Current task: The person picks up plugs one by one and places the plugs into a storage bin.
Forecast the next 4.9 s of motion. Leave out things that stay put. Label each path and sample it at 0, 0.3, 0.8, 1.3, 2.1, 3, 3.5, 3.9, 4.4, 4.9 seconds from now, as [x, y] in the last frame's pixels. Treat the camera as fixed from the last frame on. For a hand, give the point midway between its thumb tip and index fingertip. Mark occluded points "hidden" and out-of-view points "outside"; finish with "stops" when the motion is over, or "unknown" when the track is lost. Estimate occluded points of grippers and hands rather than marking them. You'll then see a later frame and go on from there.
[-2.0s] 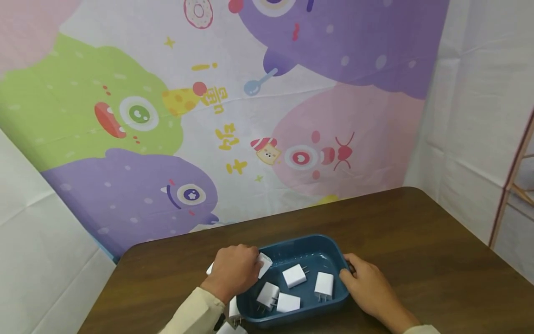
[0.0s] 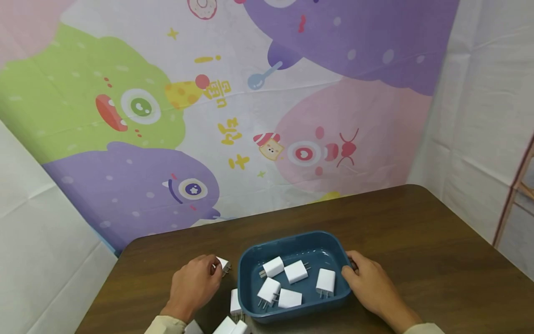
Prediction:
left hand: [220, 261] [220, 263] [219, 265] [219, 260] [220, 267] [218, 261] [216, 260] [219, 260] [224, 260] [232, 257]

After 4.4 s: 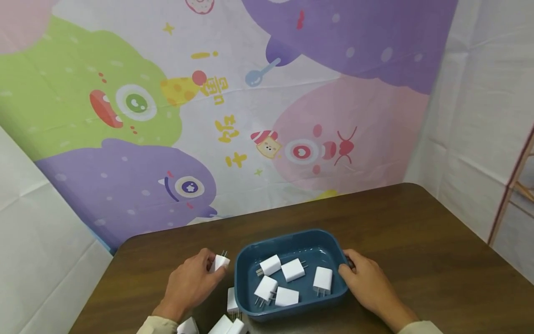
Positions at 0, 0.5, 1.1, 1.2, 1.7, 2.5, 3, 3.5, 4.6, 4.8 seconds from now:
white plug: [220, 263] [226, 260] [237, 260] [240, 260] [245, 263] [263, 254] [273, 250] [286, 245] [313, 259] [313, 259]
left hand: [221, 259] [228, 256] [239, 256] [241, 256] [245, 258] [262, 251] [271, 245] [283, 243] [300, 244] [298, 245]

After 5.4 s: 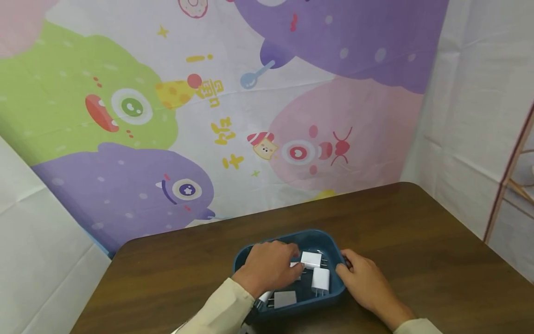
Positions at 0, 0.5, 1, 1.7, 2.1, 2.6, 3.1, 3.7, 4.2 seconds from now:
left hand: [296, 256] [285, 264] [270, 267] [240, 275] [226, 288] [220, 304] [219, 312] [216, 317] [203, 315]

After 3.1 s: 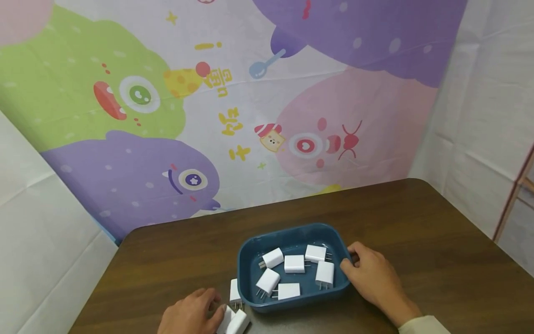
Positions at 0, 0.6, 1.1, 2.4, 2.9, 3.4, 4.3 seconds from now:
white plug: hidden hidden hidden [177, 321] [179, 313] [185, 308] [196, 296]
left hand: [223, 302] [220, 306] [207, 304] [183, 316] [186, 306] [190, 299] [200, 287]

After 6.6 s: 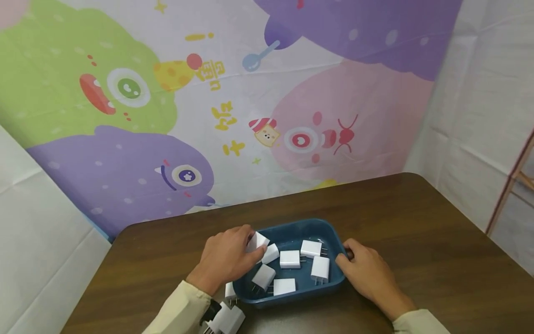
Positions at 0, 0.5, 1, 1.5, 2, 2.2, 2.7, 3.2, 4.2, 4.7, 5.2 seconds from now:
white plug: [258, 243] [268, 238] [284, 236] [291, 242] stops
left hand: [257, 238] [267, 235] [280, 233] [287, 238] [281, 233] [276, 233] [266, 236] [255, 243] [227, 256] [226, 268] [226, 275]

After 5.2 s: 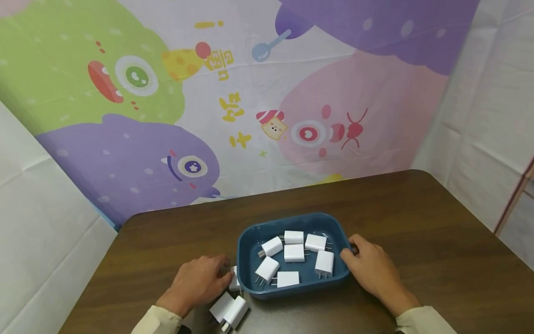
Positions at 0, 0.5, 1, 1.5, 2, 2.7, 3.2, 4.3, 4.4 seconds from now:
white plug: [234, 279] [234, 279] [233, 274] [229, 271] [229, 270] [223, 266] [221, 264] [234, 243] [238, 241]
left hand: [231, 266] [237, 268] [234, 271] [234, 266] [233, 266] [226, 260] [224, 259] [235, 239] [238, 237]

